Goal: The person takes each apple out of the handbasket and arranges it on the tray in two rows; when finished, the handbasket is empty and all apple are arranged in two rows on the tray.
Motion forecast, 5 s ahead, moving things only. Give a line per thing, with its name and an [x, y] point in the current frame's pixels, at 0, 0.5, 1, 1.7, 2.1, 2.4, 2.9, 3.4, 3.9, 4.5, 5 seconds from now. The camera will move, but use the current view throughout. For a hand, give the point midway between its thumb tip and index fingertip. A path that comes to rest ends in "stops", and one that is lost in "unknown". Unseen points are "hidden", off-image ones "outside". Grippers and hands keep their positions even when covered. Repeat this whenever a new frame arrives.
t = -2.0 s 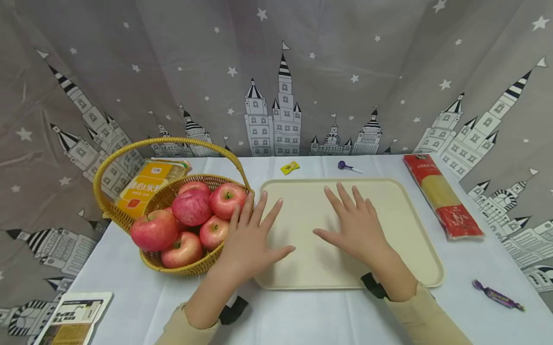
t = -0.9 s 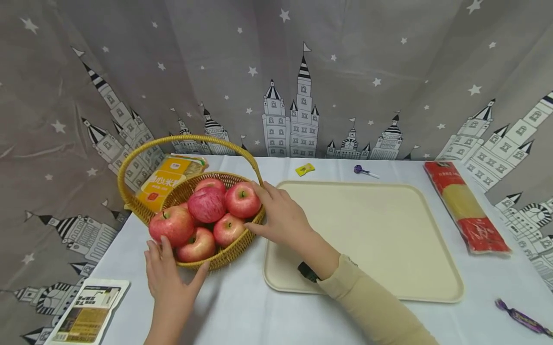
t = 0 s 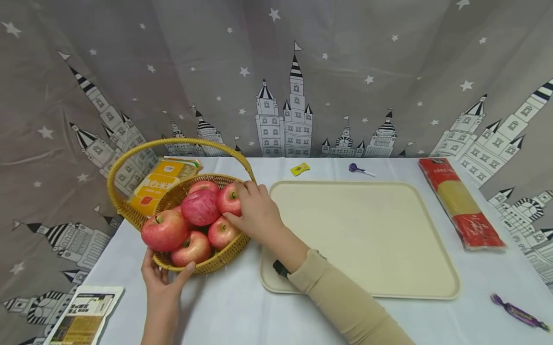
red apple: [232, 199] [233, 200] [277, 199] [401, 194] stops
dark pink mottled apple: [200, 206] [200, 206] [200, 206] [200, 206] [200, 206] [200, 206] [200, 206] [199, 207] [239, 194] [362, 191] [356, 191]
right hand: [221, 198] [223, 201] [269, 198] [391, 189] [388, 183] [343, 179] [226, 210] [186, 205] [232, 190] [350, 188] [348, 178]

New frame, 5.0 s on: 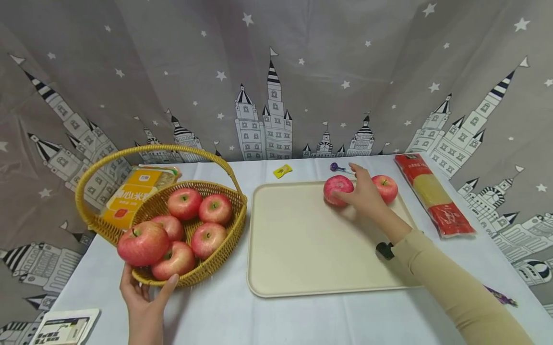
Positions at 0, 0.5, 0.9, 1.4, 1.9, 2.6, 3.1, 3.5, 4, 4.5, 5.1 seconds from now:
red apple: [143, 243] [143, 243] [143, 243] [143, 241] [250, 198] [300, 191] [305, 190] stops
red apple: [209, 241] [209, 241] [209, 241] [209, 241] [209, 241] [209, 241] [209, 241] [209, 241] [206, 241] [203, 239] [248, 210]
right hand: [329, 177] [245, 201] [156, 231] [136, 236] [241, 198] [289, 189] [291, 184] [233, 211] [189, 238] [187, 239] [230, 205]

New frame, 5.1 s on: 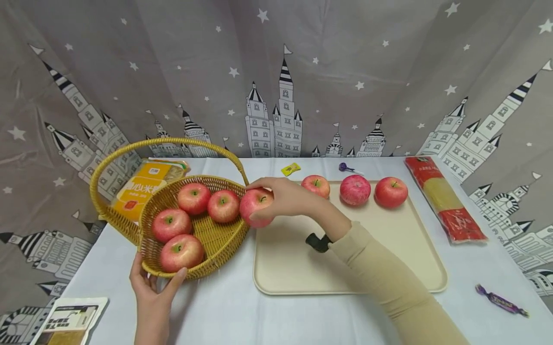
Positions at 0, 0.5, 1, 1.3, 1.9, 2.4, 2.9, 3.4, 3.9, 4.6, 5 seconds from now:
red apple: [257, 207] [271, 195] stops
red apple: [223, 206] [223, 206] [223, 206] [223, 206] [219, 205] [215, 205] [300, 212] [406, 226] [409, 232] stops
right hand: [239, 201] [254, 187] [256, 180] [246, 191] [209, 205] [203, 203] [286, 208] [391, 217] [396, 211] [239, 215] [169, 245]

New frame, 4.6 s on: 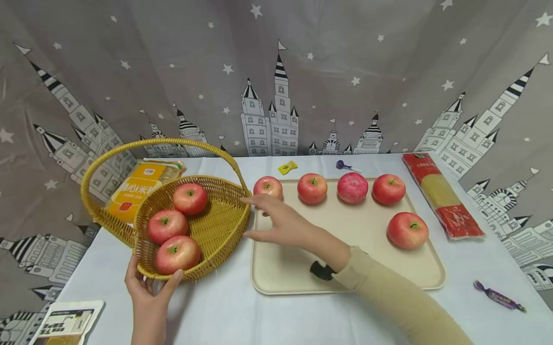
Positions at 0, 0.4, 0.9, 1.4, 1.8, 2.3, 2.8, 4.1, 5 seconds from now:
red apple: [177, 256] [177, 255] [178, 250] [272, 223] [352, 227] [358, 227] stops
red apple: [168, 227] [168, 227] [168, 227] [168, 227] [168, 227] [168, 227] [168, 227] [164, 230] [251, 214]
right hand: [234, 216] [163, 247] [167, 246] [259, 222] [336, 222] [345, 210] [277, 201] [156, 231] [237, 214]

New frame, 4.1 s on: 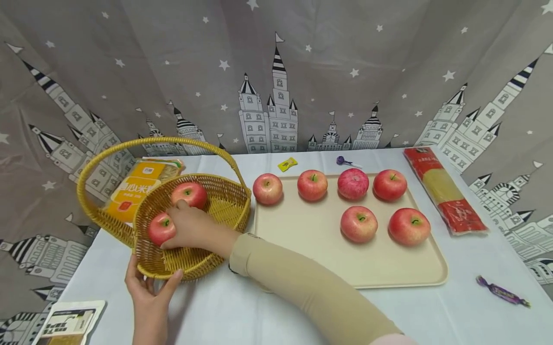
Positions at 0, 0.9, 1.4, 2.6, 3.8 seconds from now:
red apple: [163, 229] [250, 212] [314, 224] stops
red apple: [189, 196] [189, 196] [189, 196] [189, 196] [178, 202]
right hand: [155, 231] [235, 213] [299, 224] [213, 197] [171, 203]

